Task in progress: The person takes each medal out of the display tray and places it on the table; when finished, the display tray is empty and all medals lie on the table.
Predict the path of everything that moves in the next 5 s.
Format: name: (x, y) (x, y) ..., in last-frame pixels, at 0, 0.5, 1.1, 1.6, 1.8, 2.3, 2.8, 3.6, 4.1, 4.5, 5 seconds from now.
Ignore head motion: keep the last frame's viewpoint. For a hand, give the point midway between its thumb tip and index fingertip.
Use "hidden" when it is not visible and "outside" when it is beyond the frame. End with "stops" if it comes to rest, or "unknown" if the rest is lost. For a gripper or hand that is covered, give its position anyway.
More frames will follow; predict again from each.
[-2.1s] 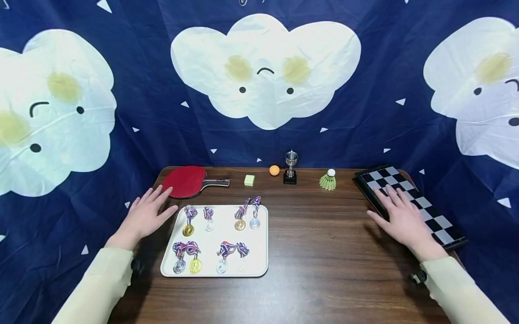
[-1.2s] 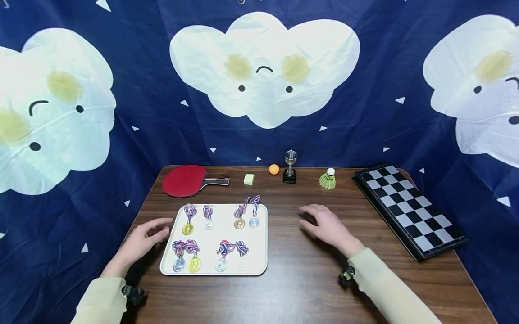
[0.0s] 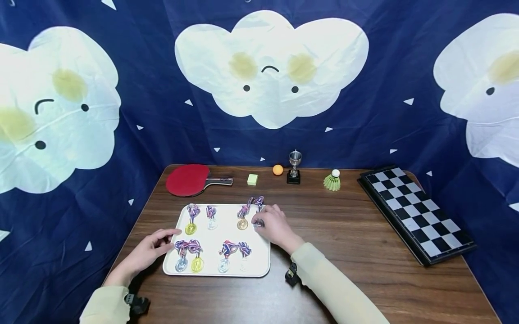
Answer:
silver medal with ribbon: (259, 221) (259, 221) (262, 216) (284, 211) stops
bronze medal with ribbon: (242, 222) (242, 222) (242, 222) (242, 222) (242, 222) (242, 222) (242, 222) (243, 223) (245, 222) (246, 222) (257, 215)
right hand: (247, 226) (246, 225) (251, 218) (273, 212) (275, 212) (275, 211) (239, 220) (233, 224) (236, 227) (236, 226) (247, 218)

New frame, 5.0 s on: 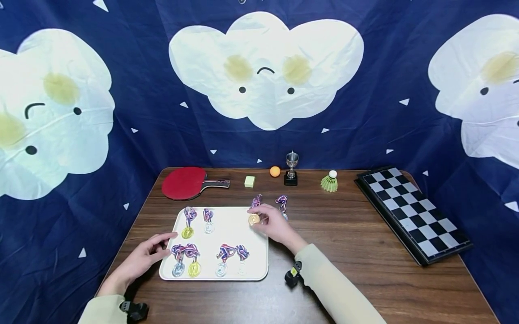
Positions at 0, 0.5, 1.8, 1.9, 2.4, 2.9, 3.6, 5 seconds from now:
bronze medal with ribbon: (254, 218) (293, 210) (307, 214) stops
silver medal with ribbon: (240, 268) (240, 268) (240, 268) (240, 268) (240, 268) (243, 265) (245, 262) (327, 214)
right hand: (244, 221) (284, 213) (267, 227) (255, 239) (232, 271) (234, 271) (234, 266) (319, 215)

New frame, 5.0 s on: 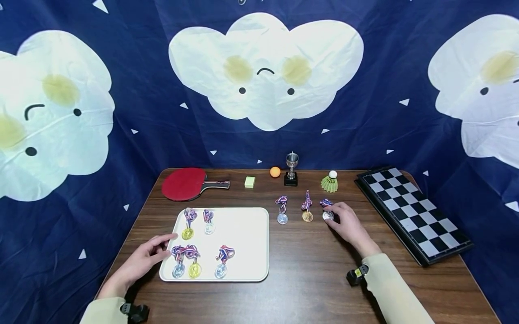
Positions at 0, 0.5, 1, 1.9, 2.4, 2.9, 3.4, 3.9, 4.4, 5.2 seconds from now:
silver medal with ribbon: (221, 269) (221, 269) (221, 269) (221, 271) (223, 268) (268, 236) (337, 215) (346, 217) stops
right hand: (319, 215) (276, 227) (211, 269) (209, 274) (213, 271) (259, 239) (330, 216) (340, 217) (322, 213) (207, 235)

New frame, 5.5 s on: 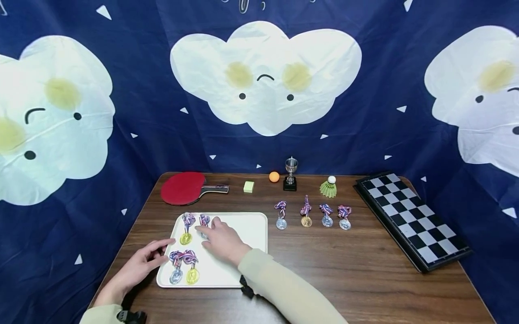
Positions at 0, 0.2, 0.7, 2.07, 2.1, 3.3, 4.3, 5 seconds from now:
silver medal with ribbon: (205, 233) (205, 230) (210, 234) (268, 244) (270, 245) hidden (284, 257) (284, 257)
right hand: (193, 238) (195, 238) (199, 240) (256, 249) (258, 250) (248, 257) (179, 278) (185, 278)

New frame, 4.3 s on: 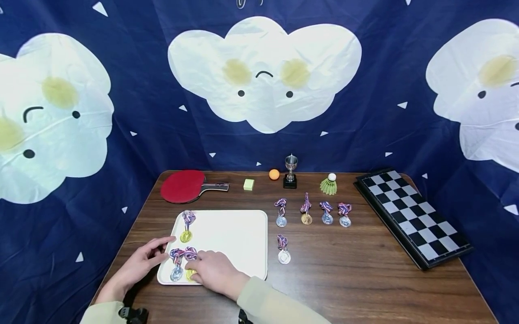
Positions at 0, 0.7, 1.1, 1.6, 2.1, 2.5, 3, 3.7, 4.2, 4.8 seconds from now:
gold medal with ribbon: (191, 273) (197, 271) (210, 265) (251, 248) (297, 237) (307, 247) stops
right hand: (179, 276) (185, 275) (199, 269) (241, 252) (288, 241) (299, 249) (294, 240) (197, 264) (163, 275) (166, 277)

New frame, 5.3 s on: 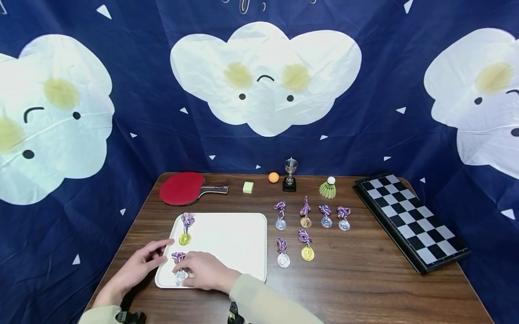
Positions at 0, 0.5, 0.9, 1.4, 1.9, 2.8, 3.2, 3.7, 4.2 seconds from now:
silver medal with ribbon: (182, 274) (190, 270) (210, 262) (262, 239) (311, 238) (329, 254) stops
right hand: (170, 280) (179, 275) (200, 266) (251, 244) (301, 242) (317, 245) (248, 237) (176, 249) (176, 244)

